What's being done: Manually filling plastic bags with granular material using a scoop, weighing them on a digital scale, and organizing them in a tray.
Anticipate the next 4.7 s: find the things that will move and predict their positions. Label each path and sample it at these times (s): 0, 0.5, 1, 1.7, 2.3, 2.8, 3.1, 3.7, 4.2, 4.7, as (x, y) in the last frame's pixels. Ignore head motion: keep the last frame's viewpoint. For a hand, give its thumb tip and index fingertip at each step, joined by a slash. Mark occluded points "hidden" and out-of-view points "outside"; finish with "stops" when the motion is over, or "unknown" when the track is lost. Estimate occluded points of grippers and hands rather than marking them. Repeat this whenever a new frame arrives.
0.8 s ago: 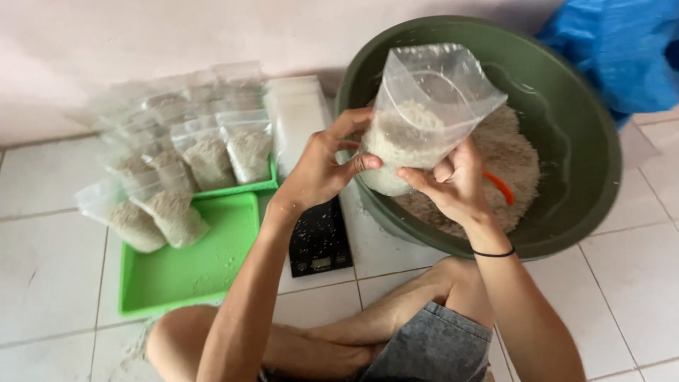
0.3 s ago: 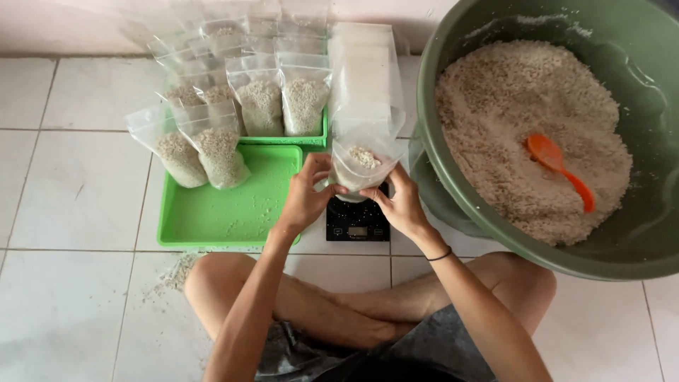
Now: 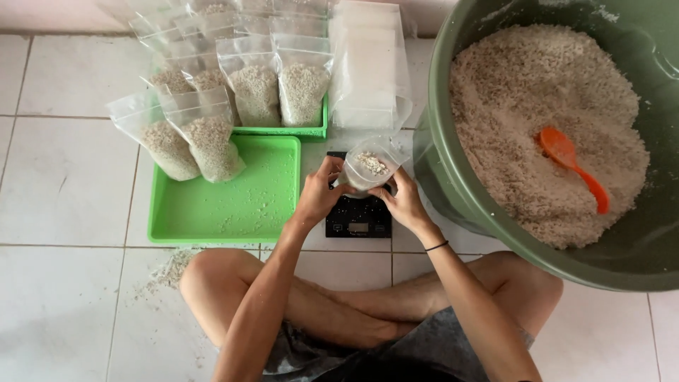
clear plastic bag of granules: (369, 167) (365, 170) (364, 172) (364, 172) (364, 172) (363, 169) (364, 169) (353, 181) (555, 57) (587, 135)
left hand: (359, 189)/(343, 167) (348, 193)/(342, 161) (325, 187)/(332, 170) (325, 188)/(333, 178) (332, 196)/(330, 171) (378, 200)/(329, 158) (391, 185)/(335, 168) (384, 207)/(339, 176) (589, 151)/(558, 50) (580, 186)/(605, 113)
right hand: (366, 187)/(378, 155) (364, 193)/(375, 155) (402, 196)/(406, 174) (395, 188)/(393, 173) (392, 190)/(390, 176) (392, 189)/(389, 175) (402, 192)/(397, 178) (383, 214)/(383, 191) (560, 184)/(577, 139) (602, 158)/(601, 171)

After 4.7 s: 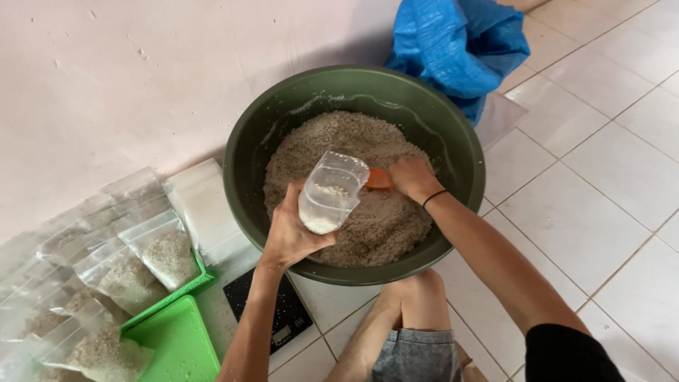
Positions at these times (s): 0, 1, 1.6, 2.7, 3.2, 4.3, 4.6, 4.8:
clear plastic bag of granules: (331, 193) (337, 189) (341, 186) (340, 184) (324, 174) (338, 182) stops
orange plastic scoop: (385, 179) (363, 165) (344, 186) (371, 165) (391, 151) (334, 181) (336, 186) (342, 186)
left hand: (338, 230)/(317, 183) (335, 230)/(306, 183) (333, 231)/(307, 185) (333, 229)/(305, 184) (326, 219)/(288, 178) (333, 229)/(301, 184) stops
right hand: (399, 176)/(405, 184) (392, 154)/(389, 159) (368, 181)/(373, 181) (402, 158)/(397, 160) (409, 158)/(425, 168) (352, 174)/(372, 184) (355, 185)/(356, 181) (363, 178)/(364, 176)

